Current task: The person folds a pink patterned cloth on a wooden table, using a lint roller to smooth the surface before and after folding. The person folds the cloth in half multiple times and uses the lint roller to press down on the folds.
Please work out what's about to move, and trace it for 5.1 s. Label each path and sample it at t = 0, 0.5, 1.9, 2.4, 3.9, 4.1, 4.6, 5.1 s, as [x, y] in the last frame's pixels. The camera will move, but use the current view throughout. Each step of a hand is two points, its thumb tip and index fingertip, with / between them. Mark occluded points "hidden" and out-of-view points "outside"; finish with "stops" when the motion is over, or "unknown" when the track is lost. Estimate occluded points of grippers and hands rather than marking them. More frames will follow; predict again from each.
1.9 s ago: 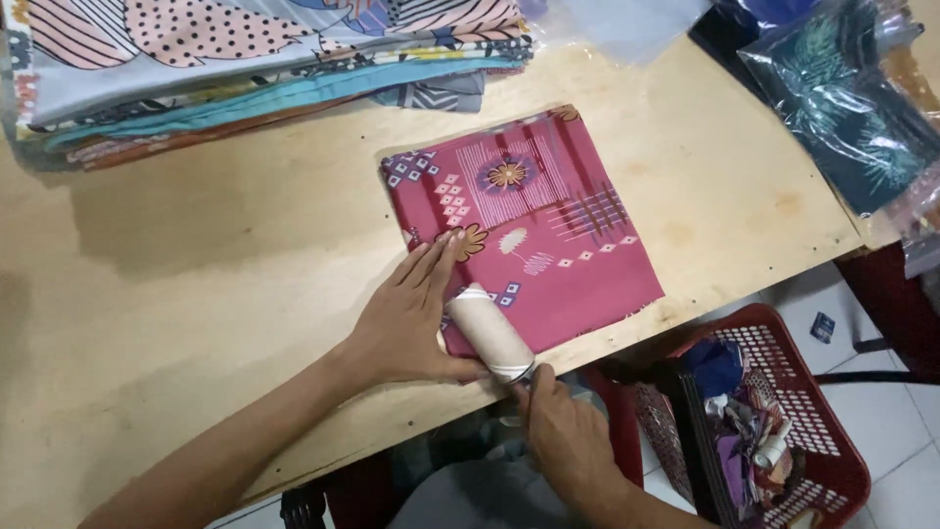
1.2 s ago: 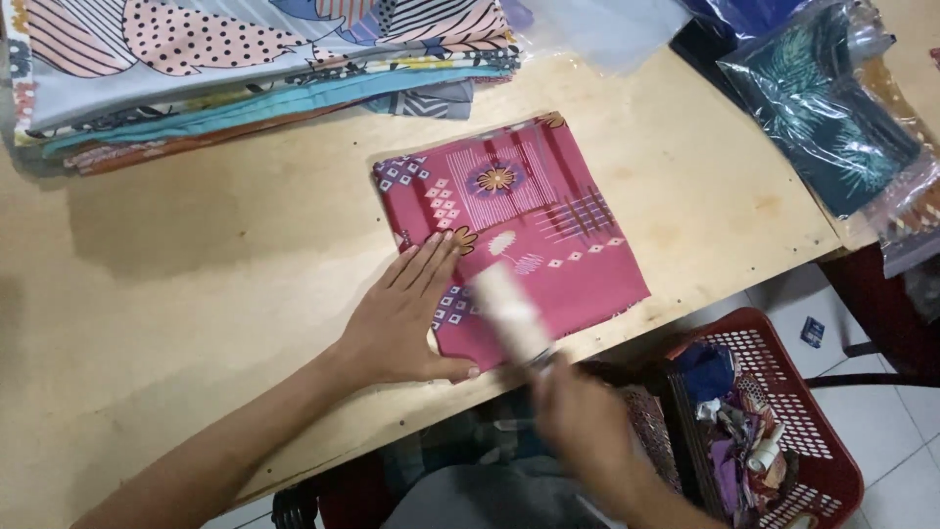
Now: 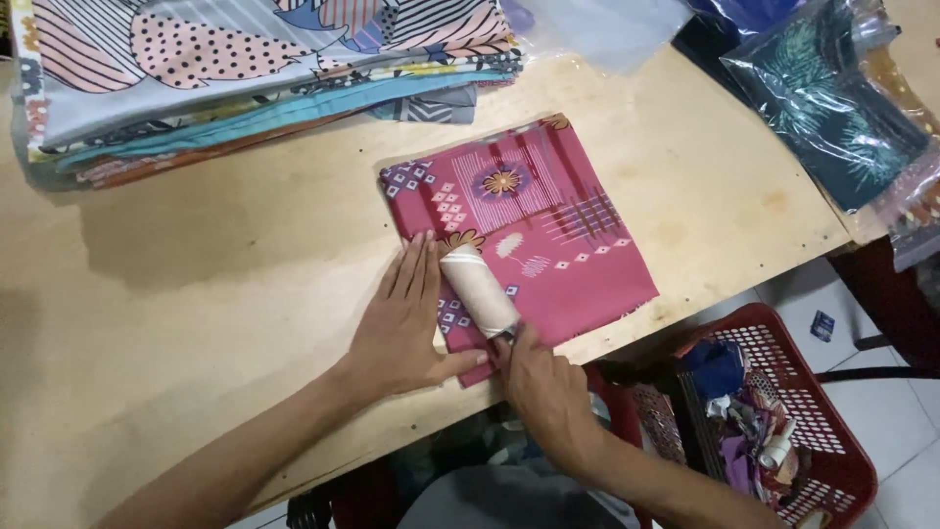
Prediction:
lint roller with white handle: [485, 301] [620, 232] [672, 253] [702, 212] [707, 203] [708, 212] stops
left hand: [489, 368]/[437, 250] [486, 364]/[443, 254] [493, 366]/[482, 273] [513, 352]/[510, 277] [536, 332]/[534, 264] [536, 335]/[532, 263] [536, 351]/[503, 247] [542, 350]/[532, 261]
right hand: [499, 342]/[526, 356] [619, 271]/[642, 293] [676, 294]/[693, 314] [667, 263]/[700, 230] [695, 235]/[695, 249] [701, 254]/[708, 212] [539, 331]/[522, 279] [566, 326]/[572, 270]

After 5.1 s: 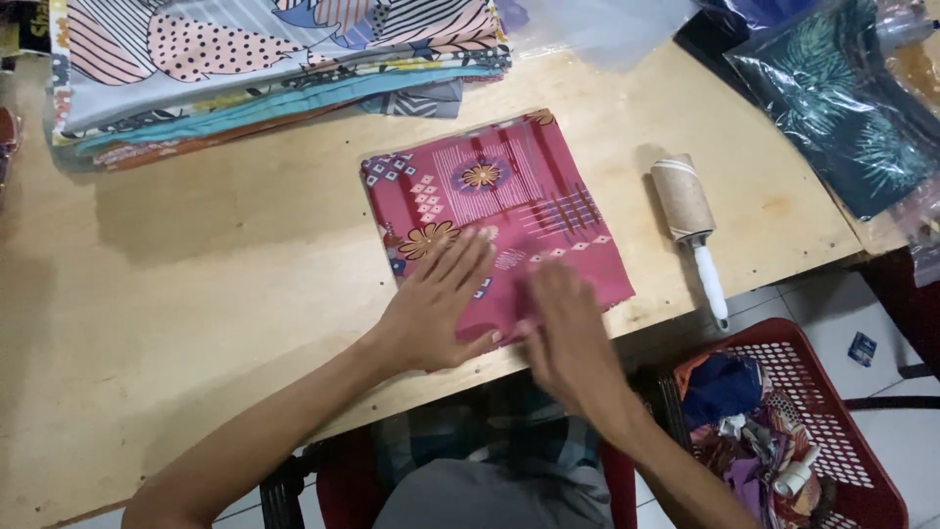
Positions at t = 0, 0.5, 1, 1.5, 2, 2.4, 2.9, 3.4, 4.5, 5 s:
pink patterned cloth: [499, 229] [499, 229] [499, 229] [497, 231] [495, 226] [497, 229] [477, 288] [455, 264] stops
left hand: [501, 344]/[497, 255] [415, 383]/[440, 345] [429, 355]/[439, 345] [426, 351]/[453, 304] [443, 310]/[453, 295] [411, 298]/[434, 263] [253, 202]/[291, 231] [344, 189]/[329, 173] [359, 177]/[352, 168] [376, 185]/[369, 164]
right hand: [527, 322]/[535, 266] [544, 339]/[542, 282] [458, 381]/[442, 322] [455, 347]/[446, 329] [521, 323]/[506, 279] [632, 271]/[596, 236] [599, 127]/[602, 168] [501, 144]/[511, 140] [483, 125]/[502, 123] [494, 148]/[520, 132]

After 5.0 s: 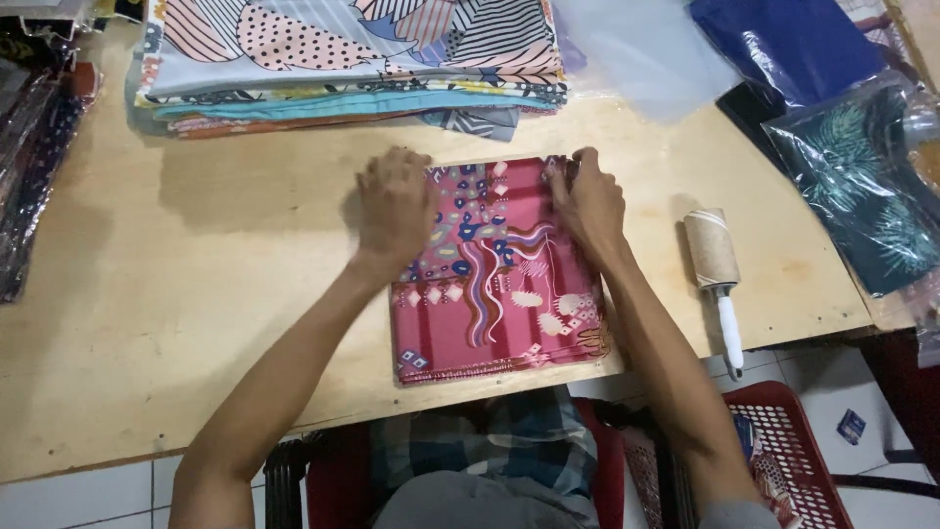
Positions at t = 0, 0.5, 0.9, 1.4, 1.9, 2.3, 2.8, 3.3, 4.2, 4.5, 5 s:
left hand: [434, 188]/[432, 169] [512, 266]/[521, 221] [535, 195]/[571, 170] [565, 165]/[565, 161] [572, 171]/[573, 169] [554, 170]/[559, 152] [556, 241]/[561, 199] [488, 230]/[482, 185] [490, 294]/[471, 238] [487, 305]/[471, 249] [461, 230]/[423, 181]
right hand: [548, 173]/[574, 162] [550, 221]/[578, 196] [567, 299]/[590, 259] [586, 314]/[597, 281] [601, 314]/[615, 286] [598, 317]/[613, 290] [592, 317]/[612, 291] [514, 237]/[525, 194] [504, 228]/[529, 188] [504, 284]/[501, 238] [513, 276]/[512, 232]

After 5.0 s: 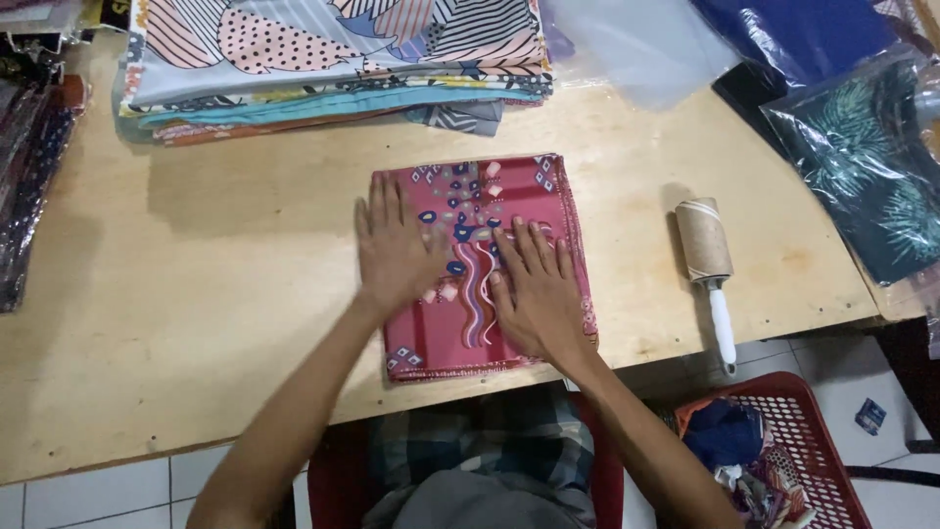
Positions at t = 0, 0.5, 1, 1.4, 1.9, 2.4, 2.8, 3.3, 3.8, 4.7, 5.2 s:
lint roller with white handle: [707, 253] [707, 253] [707, 253] [707, 253] [707, 253] [707, 253] [707, 253] [707, 253] [707, 253] [623, 240] [464, 263]
left hand: [441, 231]/[402, 183] [465, 282]/[452, 232] [460, 377]/[464, 340] [456, 378]/[471, 327] [455, 374]/[468, 317] [455, 382]/[469, 324] [447, 311]/[453, 292] [445, 221]/[414, 177] [448, 247]/[421, 197] [434, 298]/[422, 239] [433, 305]/[398, 245]
right hand: [493, 278]/[493, 232] [493, 278]/[492, 234] [407, 311]/[374, 287] [382, 306]/[344, 280] [352, 237]/[319, 196] [346, 193]/[317, 153] [402, 204]/[390, 167] [476, 215]/[488, 170] [577, 221]/[618, 172] [602, 312]/[622, 302] [482, 302]/[501, 299]

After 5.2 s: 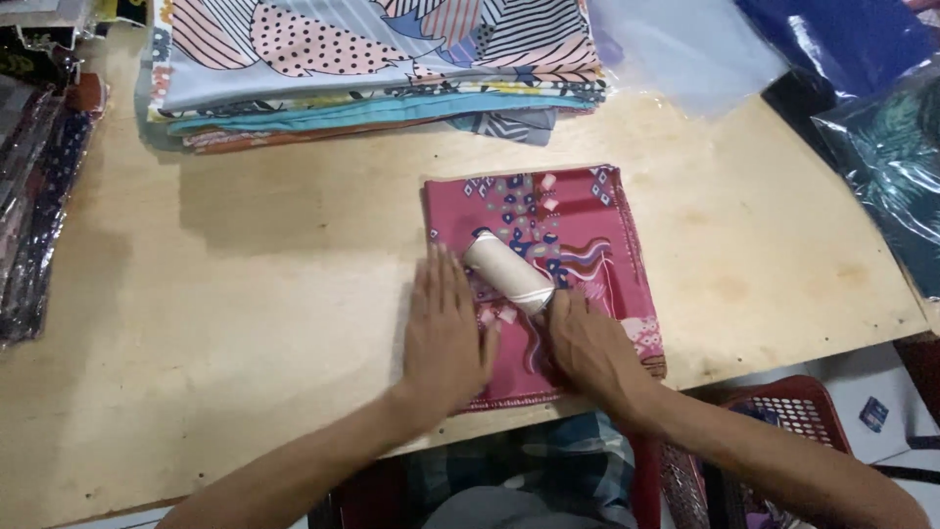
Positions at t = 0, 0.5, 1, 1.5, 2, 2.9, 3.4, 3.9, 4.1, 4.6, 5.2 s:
lint roller with white handle: [515, 278] [519, 275] [597, 175] [549, 204] [475, 286] [453, 181] [467, 163] [453, 264] [447, 232] [444, 167] [531, 272]
left hand: [499, 328]/[463, 265] [542, 393]/[565, 359] [538, 395]/[575, 357] [597, 388]/[627, 358] [609, 387]/[654, 363] [609, 387]/[650, 356] [613, 391]/[645, 365] [618, 368]/[626, 349] [620, 367]/[642, 349] [623, 376]/[646, 349] [616, 403]/[646, 367]
right hand: [544, 322]/[561, 318] [571, 313]/[566, 302] [627, 214]/[635, 211] [580, 239]/[595, 236] [517, 283]/[520, 271] [499, 191]/[502, 186] [503, 196]/[518, 185] [504, 267]/[505, 258] [502, 239]/[502, 233] [490, 182]/[502, 170] [572, 282]/[580, 271]

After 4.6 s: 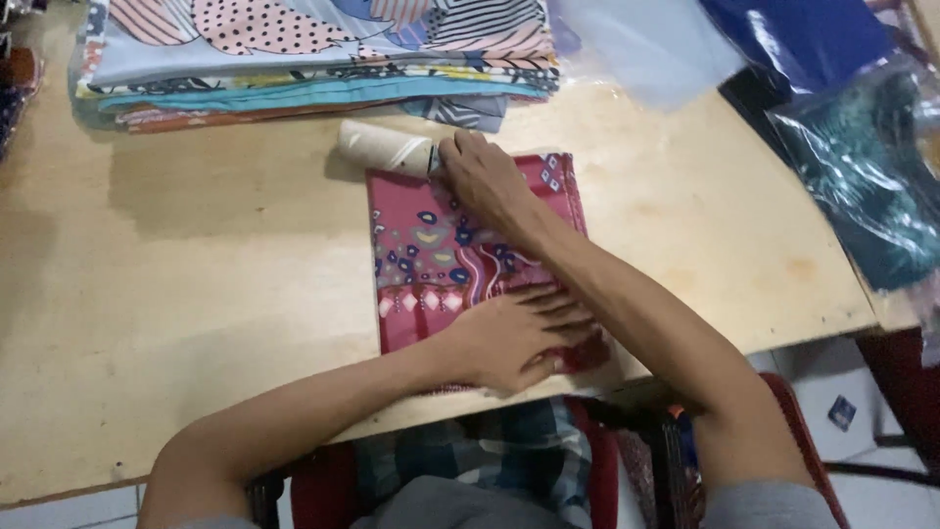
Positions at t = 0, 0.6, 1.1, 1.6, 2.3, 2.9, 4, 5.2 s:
lint roller with white handle: [395, 151] [482, 260] [469, 169] [497, 157] [543, 199] [550, 140] [469, 268] [508, 270]
left hand: [564, 363]/[590, 336] [558, 391]/[590, 355] [559, 385]/[599, 341] [563, 392]/[601, 350] [562, 377]/[603, 337] [564, 386]/[601, 344] [449, 317]/[426, 235] [440, 338]/[423, 240]
right hand: [441, 167]/[453, 155] [520, 269]/[531, 258] [511, 175]/[516, 171] [541, 177]/[539, 168] [582, 214]/[588, 211] [587, 170]/[594, 161] [485, 322]/[498, 332] [509, 335]/[529, 343]

